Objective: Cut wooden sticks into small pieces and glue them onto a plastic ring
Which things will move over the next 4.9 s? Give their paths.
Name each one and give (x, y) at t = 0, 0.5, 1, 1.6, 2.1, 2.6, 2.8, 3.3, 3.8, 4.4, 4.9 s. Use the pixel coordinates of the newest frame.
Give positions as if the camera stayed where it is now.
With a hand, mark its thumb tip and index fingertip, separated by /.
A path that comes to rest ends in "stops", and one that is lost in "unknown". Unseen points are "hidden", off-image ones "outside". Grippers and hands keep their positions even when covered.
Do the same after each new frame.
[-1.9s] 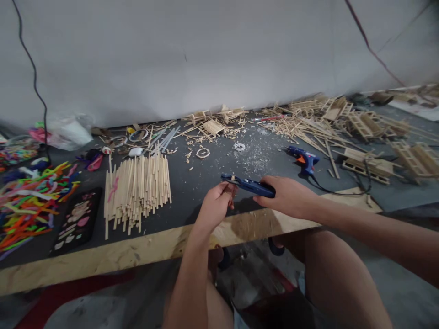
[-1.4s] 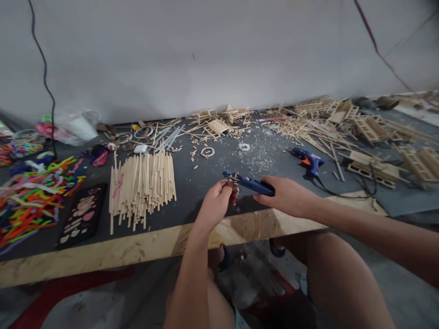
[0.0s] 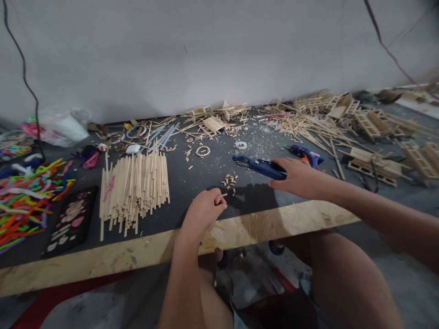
blue pipe cutter: (263, 167) (270, 166) (270, 172) (256, 185) (252, 185) (254, 187) (253, 189) (252, 187) (254, 184) (260, 162) (268, 151)
short wooden stick: (222, 196) (209, 182) (206, 174) (231, 179) (229, 179) (232, 181) (233, 181) (233, 181) (224, 182) (216, 175) hidden
left hand: (222, 206)/(216, 206) (210, 188)/(206, 194) (208, 179)/(211, 188) (234, 183)/(238, 196) (232, 183)/(233, 195) (235, 186)/(237, 195) (234, 186)/(238, 195) (234, 184)/(238, 194) (226, 182)/(231, 190) (218, 176)/(220, 181) (220, 177)/(221, 185)
right hand: (269, 182)/(269, 165) (276, 179)/(274, 164) (277, 183)/(274, 170) (266, 198)/(261, 187) (264, 198)/(261, 191) (260, 197)/(269, 198) (259, 196)/(269, 200) (257, 195)/(266, 201) (257, 193)/(269, 198) (255, 165)/(261, 176) (263, 155)/(263, 165)

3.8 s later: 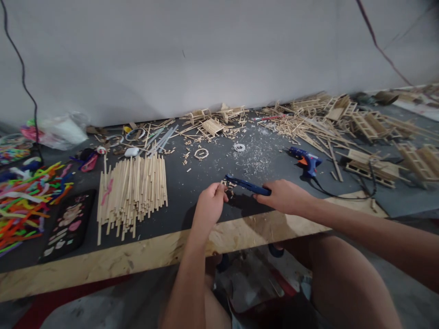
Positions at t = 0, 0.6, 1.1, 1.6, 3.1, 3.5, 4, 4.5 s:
blue pipe cutter: (252, 187) (258, 165) (266, 154) (273, 153) (281, 153) (279, 156) (277, 157) (274, 160)
short wooden stick: (222, 185) (215, 176) hidden hidden (200, 161) (234, 166) (198, 159) (212, 152)
left hand: (224, 185)/(229, 193) (217, 179)/(219, 184) (218, 180)/(220, 188) (229, 197)/(228, 198) (211, 166)/(207, 175) (233, 171)/(237, 175) (211, 168)/(200, 163) (207, 179)/(206, 178)
right hand: (255, 195)/(267, 201) (253, 168)/(259, 179) (261, 158)/(261, 168) (268, 157)/(265, 167) (274, 156)/(271, 165) (273, 159)/(272, 169) (272, 160)/(270, 170) (269, 163)/(267, 172)

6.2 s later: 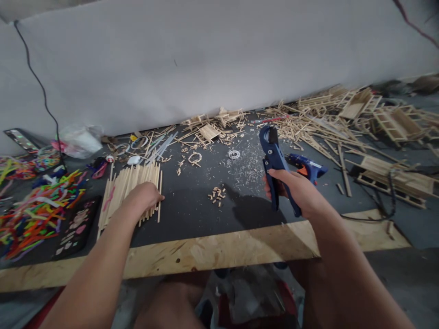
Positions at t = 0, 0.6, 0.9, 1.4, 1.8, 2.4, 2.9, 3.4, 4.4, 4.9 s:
blue pipe cutter: (276, 167) (265, 168) (252, 170) (255, 165) (250, 168) (245, 198) (239, 200) (239, 206) (233, 212) (235, 207)
long wooden stick: hidden (178, 172) (197, 181) (207, 182) (205, 200) (203, 210) (210, 210) (218, 216) (211, 236) hidden
left hand: (164, 198)/(157, 198) (184, 175)/(182, 175) (213, 183)/(210, 181) (218, 188)/(217, 191) (220, 198)/(227, 190) (217, 200)/(225, 193) (214, 205)/(224, 200) (217, 212)/(226, 200) (211, 217)/(221, 211) unknown
right hand: (269, 171)/(265, 180) (254, 179)/(256, 186) (237, 188)/(238, 188) (240, 183)/(242, 184) (242, 186)/(240, 188) (246, 215)/(241, 200) (241, 217)/(238, 203) (243, 224)/(242, 216) (237, 229)/(242, 222) (238, 217)/(252, 222)

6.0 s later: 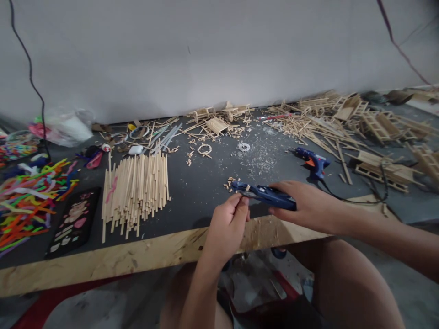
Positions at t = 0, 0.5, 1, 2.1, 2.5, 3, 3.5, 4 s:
blue pipe cutter: (266, 195) (262, 196) (265, 192) (287, 140) (285, 141) (293, 138) (293, 142) (297, 142)
long wooden stick: (233, 224) (231, 223) (226, 230) (167, 147) (166, 146) (173, 144) hidden hidden
left hand: (246, 199)/(250, 211) (246, 199)/(251, 203) (238, 194)/(244, 200) (177, 148)/(172, 148) (174, 147)/(170, 150) (185, 148)/(182, 149) (222, 181)/(219, 183) (198, 169)/(194, 166)
right hand: (272, 207)/(268, 194) (269, 207)/(273, 204) (274, 201)/(285, 205) (280, 143)/(278, 156) (278, 142)/(276, 156) (286, 138)/(283, 152) (287, 142)/(284, 155) (291, 143)/(287, 157)

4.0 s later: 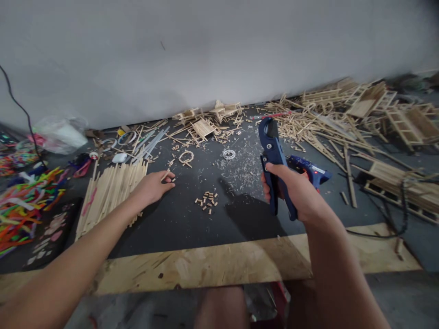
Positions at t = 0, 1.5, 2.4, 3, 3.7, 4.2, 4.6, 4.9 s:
blue pipe cutter: (275, 163) (272, 173) (265, 175) (250, 175) (242, 167) (245, 167) (248, 166) (308, 154)
long wooden stick: hidden hidden hidden (174, 262) (182, 224) (193, 224) (194, 234) (162, 230)
left hand: (174, 183)/(173, 178) (196, 203)/(197, 203) (202, 203)/(200, 207) (222, 192)/(222, 193) (223, 195)/(225, 189) (225, 193)/(227, 194) (224, 194)/(226, 198) (209, 196)/(209, 198)
right hand: (267, 165)/(264, 180) (263, 175)/(262, 188) (256, 178)/(255, 194) (234, 199)/(235, 197) (225, 190)/(225, 187) (228, 190)/(227, 185) (237, 181)/(238, 182) (283, 153)/(287, 154)

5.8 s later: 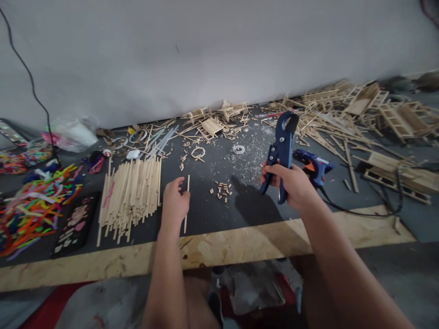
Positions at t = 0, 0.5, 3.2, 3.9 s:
blue pipe cutter: (282, 154) (278, 163) (242, 212) (263, 195)
long wooden stick: (187, 204) (187, 204) (208, 260) (205, 240)
left hand: (185, 192)/(184, 179) (208, 196)/(215, 187) (222, 224)/(230, 223) (224, 207)/(232, 206)
right hand: (265, 168)/(265, 167) (264, 177)/(262, 176) (249, 227)/(256, 226) (266, 208)/(277, 212)

